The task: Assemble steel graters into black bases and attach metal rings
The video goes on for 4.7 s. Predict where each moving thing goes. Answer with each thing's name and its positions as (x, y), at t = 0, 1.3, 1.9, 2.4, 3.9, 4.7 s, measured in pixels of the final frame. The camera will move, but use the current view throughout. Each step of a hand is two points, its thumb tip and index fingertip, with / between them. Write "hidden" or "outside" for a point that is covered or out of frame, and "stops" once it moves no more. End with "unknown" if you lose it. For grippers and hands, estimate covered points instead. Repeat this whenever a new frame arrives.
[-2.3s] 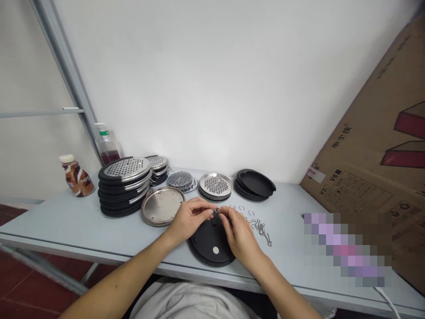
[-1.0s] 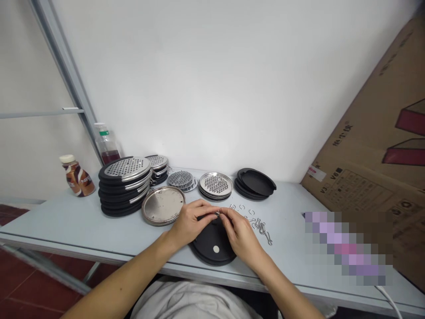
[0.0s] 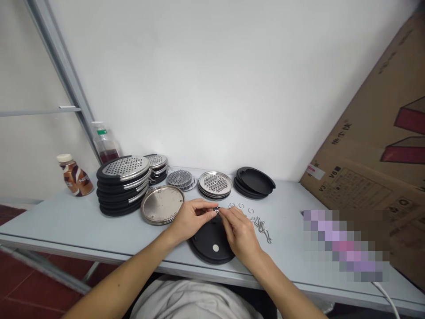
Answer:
black base with steel grater: (212, 237) (213, 236) (214, 237) (214, 237) (212, 244) (212, 246)
left hand: (217, 213)/(220, 205) (212, 211)/(219, 208) (215, 211)/(217, 210) (214, 214)/(220, 212) (209, 210)/(215, 209) (212, 218)/(215, 214)

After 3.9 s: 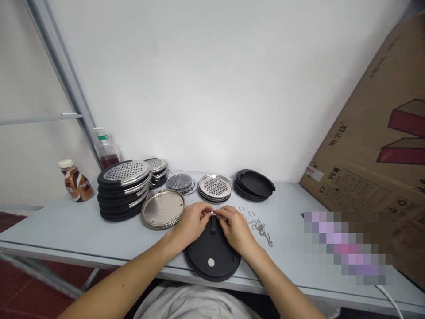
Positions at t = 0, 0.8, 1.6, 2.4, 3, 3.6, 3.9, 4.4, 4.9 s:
left hand: (210, 214)/(215, 213) (213, 222)/(215, 218) (216, 227)/(215, 220) (216, 228)/(214, 219) (217, 228)/(216, 221) (217, 228)/(216, 223) (217, 228)/(219, 222) stops
right hand: (220, 216)/(210, 213) (222, 219)/(211, 219) (222, 221)/(211, 220) (222, 221)/(211, 221) (222, 221)/(211, 220) (222, 221)/(211, 222) (224, 222)/(213, 224) (224, 222)/(217, 224) (225, 222)/(217, 219)

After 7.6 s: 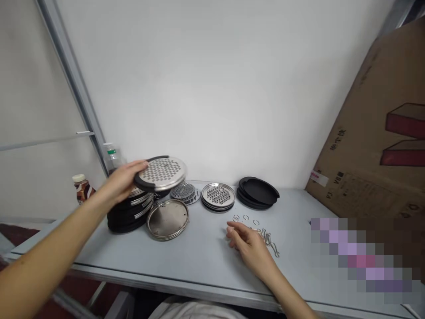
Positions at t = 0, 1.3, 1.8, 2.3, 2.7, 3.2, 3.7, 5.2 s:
black base with steel grater: (161, 174) (138, 175) (134, 176) stops
round steel tray: (168, 218) (168, 218) (168, 218) (168, 218) (169, 217) (168, 217) (168, 216) (196, 226)
left hand: (150, 166)/(151, 164) (131, 167)/(129, 169) (125, 168)/(122, 171) (120, 166)/(114, 166) (184, 230)/(184, 218) (181, 228)/(185, 227) (180, 228)/(183, 230) (197, 246)/(193, 246)
right hand: (229, 226)/(225, 224) (226, 233)/(222, 237) (226, 234)/(221, 237) (225, 240)/(222, 234) (220, 268)/(220, 236) (222, 266)/(220, 236) unknown

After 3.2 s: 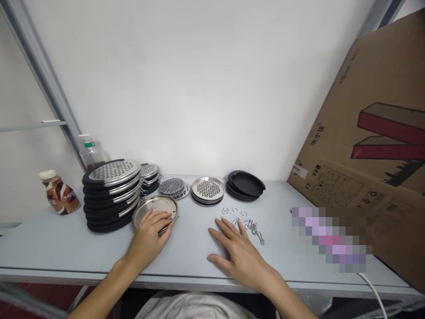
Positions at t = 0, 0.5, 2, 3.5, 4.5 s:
round steel tray: (155, 214) (156, 213) (185, 221) (207, 236) (207, 236)
left hand: (170, 224)/(174, 222) (169, 224)/(171, 225) (186, 241)/(182, 242) (196, 263)/(199, 222) (182, 191)/(174, 184)

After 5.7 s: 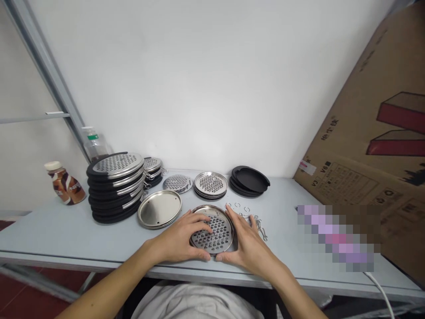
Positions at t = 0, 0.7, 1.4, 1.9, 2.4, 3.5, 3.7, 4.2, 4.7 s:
round steel tray: (211, 230) (209, 229) (209, 229) (208, 229) (209, 229) (208, 230) (208, 230) (208, 230) (202, 235)
perforated steel grater lid: (211, 183) (211, 183) (211, 183) (211, 183) (211, 183) (210, 182) (210, 182) (217, 174) (223, 218)
left hand: (210, 264)/(214, 234) (207, 251)/(212, 232) (205, 244)/(210, 227) (205, 242)/(210, 227) (205, 241)/(210, 227) (203, 257)/(204, 213) (202, 256)/(204, 213) (200, 259)/(197, 205) (197, 255)/(192, 204)

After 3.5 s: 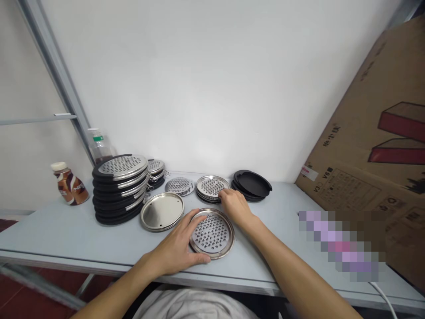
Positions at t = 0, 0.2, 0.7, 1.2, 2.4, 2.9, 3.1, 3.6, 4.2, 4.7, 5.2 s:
perforated steel grater lid: (212, 186) (213, 186) (221, 178) (226, 222) (213, 231) stops
left hand: (205, 261)/(207, 217) (205, 261)/(207, 217) (202, 263)/(201, 209) (199, 259)/(195, 207) (203, 264)/(206, 223) stops
right hand: (224, 197)/(220, 199) (223, 195)/(218, 195) (239, 189)/(237, 183) (244, 211)/(240, 210) (221, 262)/(224, 223) (220, 261)/(224, 223) (221, 261)/(224, 224) (232, 221)/(230, 214) (263, 180)/(268, 175) (267, 176)/(268, 177) unknown

